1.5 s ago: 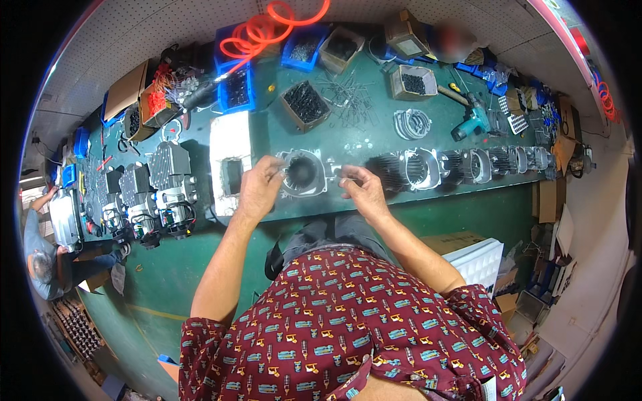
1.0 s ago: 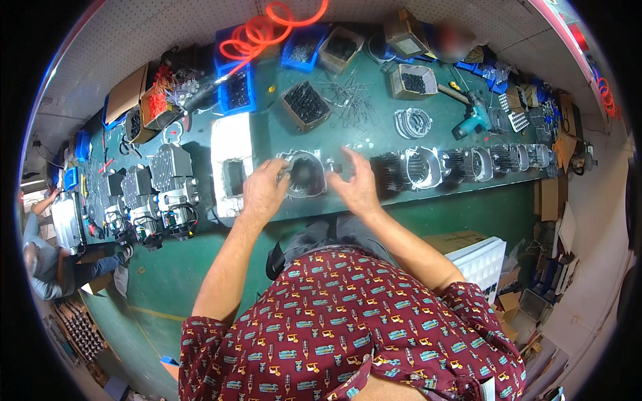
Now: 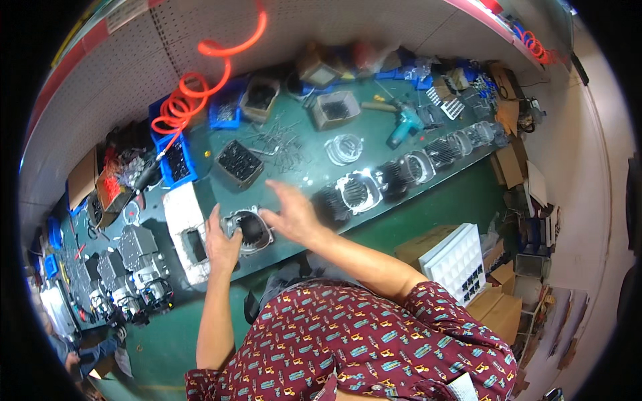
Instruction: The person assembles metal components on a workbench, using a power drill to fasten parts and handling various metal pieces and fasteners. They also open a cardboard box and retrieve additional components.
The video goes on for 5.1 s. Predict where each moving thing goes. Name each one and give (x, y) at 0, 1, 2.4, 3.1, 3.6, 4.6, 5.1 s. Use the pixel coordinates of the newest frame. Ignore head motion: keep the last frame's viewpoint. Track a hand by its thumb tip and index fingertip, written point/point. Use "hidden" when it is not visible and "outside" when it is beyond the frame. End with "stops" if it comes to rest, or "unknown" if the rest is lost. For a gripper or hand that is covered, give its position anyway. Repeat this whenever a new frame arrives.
stack of grey ring gaskets: (344, 149) (335, 153) (360, 189) (369, 203) (372, 215) (393, 191) (387, 196)
left hand: (236, 231)/(215, 205) (298, 214)/(288, 202) (336, 187)/(343, 187) (351, 204)/(352, 202) (363, 212)/(366, 196) (347, 196)/(341, 190) (335, 198)/(332, 196)
right hand: (268, 211)/(274, 180) (346, 140)/(343, 140) (380, 189)/(370, 185) (381, 199)/(373, 198) (387, 200)/(372, 208) (395, 191)/(388, 191) (383, 201)/(383, 202)

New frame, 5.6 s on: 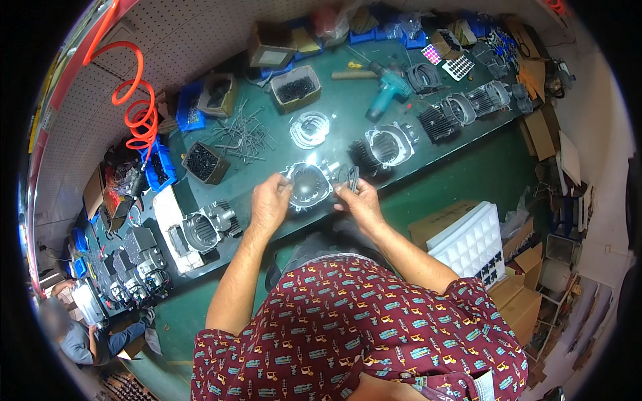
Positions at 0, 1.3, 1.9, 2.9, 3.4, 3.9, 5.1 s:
stack of grey ring gaskets: (347, 180) (429, 173) (414, 152) (448, 154) (467, 146) (476, 119) (472, 117)
grey ring gasket: hidden (378, 159) (378, 152) (391, 144) stops
grey ring gasket: hidden hidden hidden hidden (467, 141) (450, 113) (450, 116)
left hand: (289, 188)/(286, 186) (355, 166)/(353, 153) (365, 159)/(361, 149) (417, 155)/(414, 142) (449, 141)/(444, 131) (436, 115)/(433, 111) (436, 118)/(433, 116)
right hand: (338, 186)/(339, 188) (421, 176)/(417, 175) (408, 156)/(405, 153) (464, 159)/(451, 156) (479, 147)/(469, 145) (475, 121)/(469, 120) (470, 122)/(466, 121)

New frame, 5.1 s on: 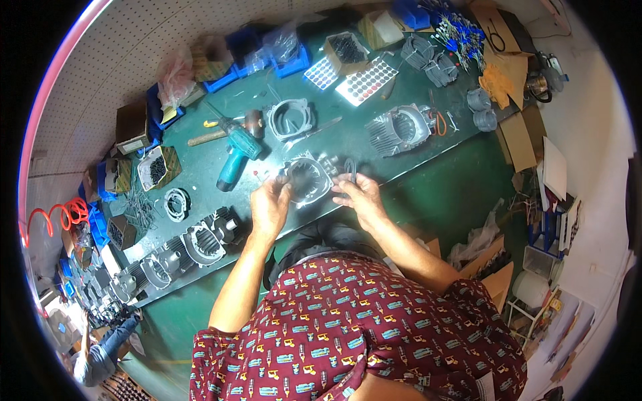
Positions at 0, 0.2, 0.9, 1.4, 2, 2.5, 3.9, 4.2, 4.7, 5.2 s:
stack of grey ring gaskets: (349, 172) (350, 172) (351, 174) (373, 184) (441, 155) (441, 122) (435, 94) (426, 79) stops
grey ring gasket: hidden hidden hidden hidden (401, 152) (402, 128) (403, 127) (403, 127) (403, 127) hidden
orange-handled scissors: (437, 120) (437, 120) (437, 120) (437, 120) (437, 120) (437, 120) (437, 120) (437, 120) (427, 121) (475, 211)
left hand: (285, 186)/(284, 182) (286, 184)/(285, 180) (284, 190)/(279, 180) (329, 190)/(329, 177) (373, 161)/(371, 147) (377, 137)/(374, 128) (365, 155)/(359, 140) (364, 161)/(359, 147) (395, 141)/(395, 133) (447, 203)/(453, 193)
right hand: (342, 182)/(339, 180) (343, 182)/(339, 179) (347, 181)/(342, 180) (393, 190)/(378, 182) (433, 161)/(424, 159) (425, 133)/(421, 130) (418, 100)/(417, 104) (411, 99)/(419, 86) (414, 121)/(416, 120) (471, 203)/(469, 205)

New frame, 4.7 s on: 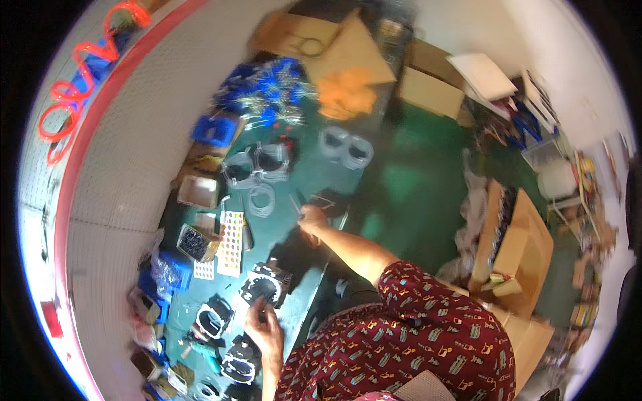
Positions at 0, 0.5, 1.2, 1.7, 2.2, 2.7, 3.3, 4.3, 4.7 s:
orange-handled scissors: (306, 218) (395, 284) (463, 315) (451, 327) (427, 255) (405, 244) (398, 249) (402, 332) (399, 349)
white foam tray with black parts: hidden (432, 357) (432, 357) (432, 357) (424, 350) (431, 336) stops
left hand: (268, 308)/(264, 300) (367, 292)/(370, 274) (437, 308)/(455, 298) (428, 322)/(440, 317) (409, 253)/(416, 248) (395, 245)/(397, 240) (390, 249)/(391, 244) (387, 333)/(389, 324) (390, 351)/(391, 345)
right hand: (301, 221)/(303, 216) (390, 274)/(394, 270) (457, 306)/(457, 306) (448, 320)/(445, 317) (395, 340)/(391, 339) (359, 358)/(356, 357) (357, 356)/(355, 355) (491, 355)/(508, 354) (490, 364)/(507, 354)

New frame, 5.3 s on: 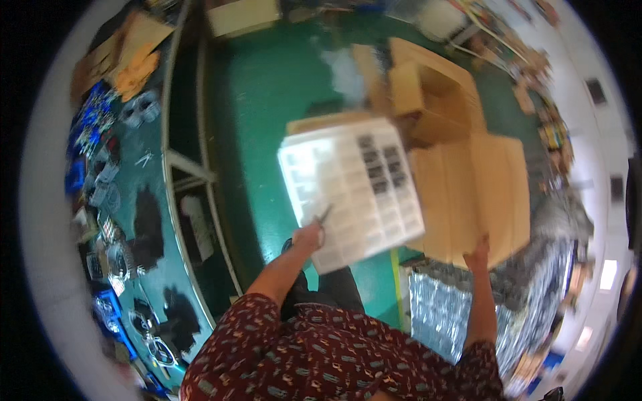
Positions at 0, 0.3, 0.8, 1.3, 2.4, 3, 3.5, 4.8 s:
orange-handled scissors: (320, 226) (316, 215) (362, 194) (509, 208) (524, 250) (500, 113) (503, 136) (528, 163)
left hand: (318, 234)/(315, 220) (306, 224)/(305, 210) (345, 206)/(346, 188) (472, 201)/(484, 191) (508, 246)/(506, 239) (487, 116)/(484, 108) (490, 140)/(481, 136) (510, 150)/(500, 165)
right hand: (466, 253)/(482, 230) (461, 253)/(479, 230) (453, 251)/(474, 232) (484, 215)/(474, 215) (484, 230)/(496, 239) (480, 237)/(492, 245) (479, 248)/(492, 253) (498, 216)/(493, 214)

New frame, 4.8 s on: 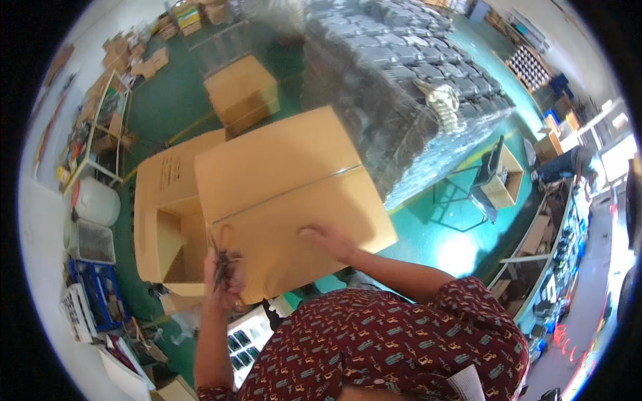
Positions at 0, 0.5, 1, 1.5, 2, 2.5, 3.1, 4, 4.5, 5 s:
orange-handled scissors: (222, 258) (397, 170) (380, 157) (383, 153) (391, 202) (433, 202) (465, 132) stops
large taped cardboard box: (291, 200) (291, 200) (291, 200) (291, 200) (291, 200) (291, 200) (287, 204) (298, 238) (286, 212) (287, 214)
left hand: (213, 250)/(240, 259) (320, 225)/(330, 231) (316, 264)/(312, 258) (316, 261)/(313, 258) (310, 261)/(304, 261) (298, 206)/(285, 184) (309, 228)/(286, 223) (350, 341)/(339, 325) (307, 306)/(290, 295) (306, 260)/(277, 242)
right hand: (307, 233)/(304, 231) (385, 171)/(381, 173) (359, 167)/(364, 166) (362, 162)/(366, 161) (370, 214)/(373, 210) (424, 201)/(423, 202) (406, 111)/(406, 99) (346, 288)/(324, 264) (329, 258)/(323, 255) (314, 237)/(309, 225)

